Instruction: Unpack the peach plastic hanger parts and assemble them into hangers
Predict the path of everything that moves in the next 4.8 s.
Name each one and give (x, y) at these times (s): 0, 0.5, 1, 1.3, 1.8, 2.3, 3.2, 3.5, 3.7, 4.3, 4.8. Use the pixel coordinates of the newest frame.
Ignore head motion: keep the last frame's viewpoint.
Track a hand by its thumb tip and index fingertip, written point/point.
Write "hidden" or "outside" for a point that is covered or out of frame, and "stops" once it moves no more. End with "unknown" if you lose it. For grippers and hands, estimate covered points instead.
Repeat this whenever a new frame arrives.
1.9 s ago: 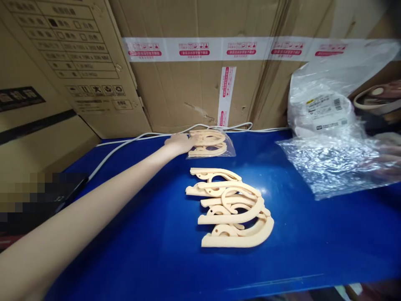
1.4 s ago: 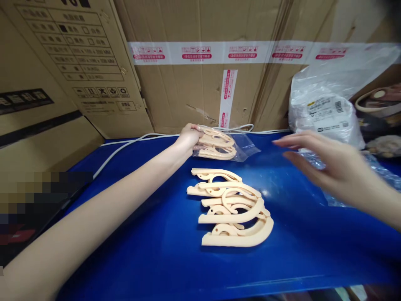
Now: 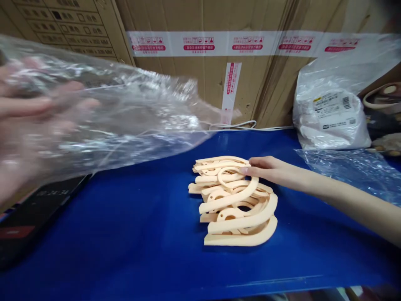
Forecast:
clear plastic bag: (287, 146) (315, 141) (348, 176) (343, 181) stops
peach folding hanger: hidden hidden (222, 154) (221, 152) (220, 129) (235, 117) (213, 125) (215, 126) (207, 131) (227, 126) (261, 125)
curved peach hanger arm: hidden hidden hidden hidden hidden hidden hidden hidden (249, 132) (240, 129) (240, 129)
small peach hanger end piece: hidden hidden hidden hidden hidden (205, 121) (194, 125) stops
right hand: (241, 174)/(246, 177) (330, 147)/(321, 134) (342, 177)/(332, 156) (318, 157)/(310, 138) (212, 114)/(213, 108) (225, 111)/(222, 117) (233, 122)/(233, 121) (234, 124)/(230, 121) (234, 124)/(232, 131) (221, 111)/(223, 121) (231, 103)/(230, 115)

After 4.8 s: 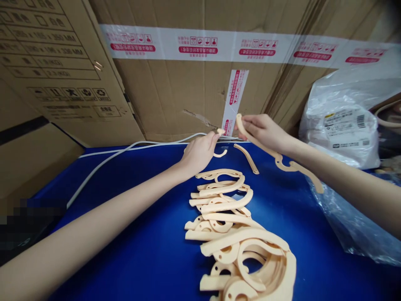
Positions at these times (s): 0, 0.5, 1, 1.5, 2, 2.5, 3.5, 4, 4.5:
peach folding hanger: (273, 153) (236, 126) (230, 154) (242, 156) (266, 154) (251, 155) stops
peach folding hanger: (222, 176) (222, 176) (222, 176) (222, 176) (222, 176) (222, 176) (231, 161) (254, 151) (286, 142)
peach hanger hook: (219, 146) (216, 158) stops
small peach hanger end piece: hidden hidden hidden (215, 140) (178, 158) (184, 151) hidden hidden (180, 162)
small peach hanger end piece: hidden hidden hidden hidden hidden hidden hidden (231, 132) (191, 150)
left hand: (217, 137)/(216, 148) (216, 131)/(222, 142) (222, 136)/(222, 139) (221, 131)/(219, 143) (187, 147)/(181, 148) (191, 152)/(182, 148) (216, 143)/(217, 154) (223, 107)/(224, 121) (198, 141)/(192, 151)
right hand: (237, 123)/(234, 135) (252, 123)/(257, 118) (230, 142)/(228, 140) (232, 140)/(231, 151) (267, 161)/(265, 156) (246, 160)/(251, 153) (228, 152)/(226, 153) (239, 113)/(236, 110) (244, 115)/(235, 124)

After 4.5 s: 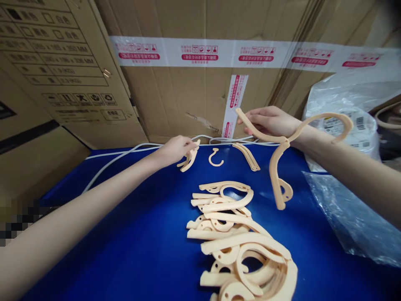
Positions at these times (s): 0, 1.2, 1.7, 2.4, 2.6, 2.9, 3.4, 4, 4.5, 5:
peach folding hanger: (285, 144) (226, 154) (215, 155) (219, 151) (219, 151) (219, 152) (230, 149) (237, 137) (283, 157) (259, 142)
peach hanger hook: hidden hidden hidden hidden hidden hidden hidden (228, 153) (219, 155) hidden
left hand: (199, 143)/(193, 153) (197, 129)/(211, 150) (222, 154)/(226, 149) (217, 137)/(221, 141) (224, 137)/(225, 144) (222, 138)/(221, 145) (231, 129)/(223, 134) (228, 135)/(224, 150) (224, 150)/(220, 158) (226, 137)/(225, 155)
right hand: (243, 118)/(235, 127) (253, 130)/(258, 127) (233, 146)/(232, 144) (250, 144)/(255, 144) (241, 148)/(250, 144) (239, 156)/(249, 150) (233, 129)/(235, 141) (247, 139)/(243, 141) (252, 123)/(247, 132) (276, 108)/(279, 107)

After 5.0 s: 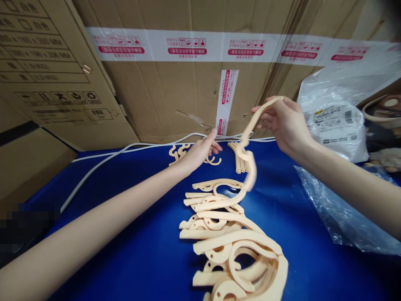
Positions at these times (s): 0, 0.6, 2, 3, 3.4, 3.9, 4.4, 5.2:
peach folding hanger: (251, 138) (219, 139) (245, 155) hidden hidden hidden hidden hidden
peach folding hanger: (221, 190) (221, 190) (221, 190) (247, 161) (268, 152) (204, 160) (206, 156) (197, 158)
small peach hanger end piece: hidden hidden hidden (203, 144) (177, 151) hidden hidden hidden
left hand: (218, 134)/(218, 152) (212, 135)/(216, 145) (206, 179)/(203, 169) (205, 130)/(202, 136) (186, 145)/(181, 143) (208, 151)/(203, 152) (219, 158)/(222, 156) (213, 140)/(207, 149)
right hand: (267, 103)/(270, 102) (226, 142)/(225, 143) (242, 161)/(241, 158) (219, 130)/(219, 137) (230, 122)/(225, 125) (232, 149)/(230, 142) (229, 147)/(230, 145) (237, 143)/(245, 146)

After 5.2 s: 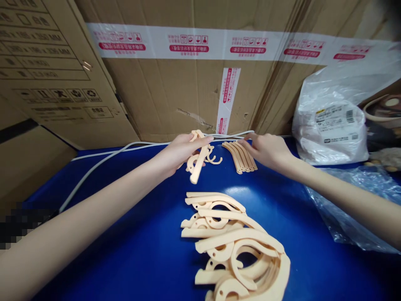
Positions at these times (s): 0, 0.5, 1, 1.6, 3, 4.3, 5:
peach folding hanger: (199, 157) (226, 134) (278, 150) (245, 131) (230, 143) (253, 157) (252, 155)
peach hanger hook: hidden hidden (219, 147) hidden (206, 153) stops
left hand: (215, 139)/(208, 148) (223, 138)/(216, 144) (217, 137)/(215, 149) (219, 135)/(220, 148) (210, 131)/(210, 142) (242, 174)/(241, 160) (232, 167)/(233, 159)
right hand: (239, 142)/(246, 145) (233, 137)/(229, 141) (242, 129)/(239, 140) (249, 130)/(258, 124) (225, 134)/(222, 148) (253, 168)/(245, 158) (239, 232)/(238, 213)

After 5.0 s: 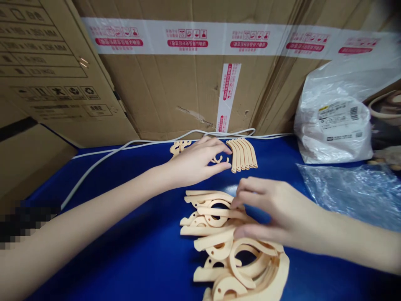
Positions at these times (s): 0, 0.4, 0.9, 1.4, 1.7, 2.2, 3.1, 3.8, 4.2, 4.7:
peach folding hanger: (238, 239) (232, 217) (264, 190) (271, 156) (285, 145) (213, 134) (203, 157) (229, 137) (277, 153) (243, 142)
peach hanger hook: hidden hidden hidden hidden hidden hidden hidden (208, 141) (208, 143) (205, 150)
curved peach hanger arm: hidden hidden hidden hidden hidden hidden (265, 149) (257, 156) stops
small peach hanger end piece: hidden hidden (206, 179) (191, 158) (179, 155) (177, 155) (175, 153) hidden hidden hidden
left hand: (231, 165)/(233, 157) (225, 189)/(221, 196) (213, 143)/(210, 161) (197, 135)/(192, 146) (186, 139)/(178, 140) (215, 148)/(214, 142) (212, 141)/(211, 156) (216, 124)/(216, 139) (212, 138)/(208, 148) (206, 152)/(202, 149)
right hand: (237, 231)/(237, 212) (232, 205)/(236, 207) (229, 156)/(234, 167) (229, 138)/(227, 147) (251, 120)/(244, 125) (248, 138)/(256, 131) (259, 140)/(261, 144) (235, 134)/(236, 138) (244, 123)/(237, 131) (264, 117)/(266, 115)

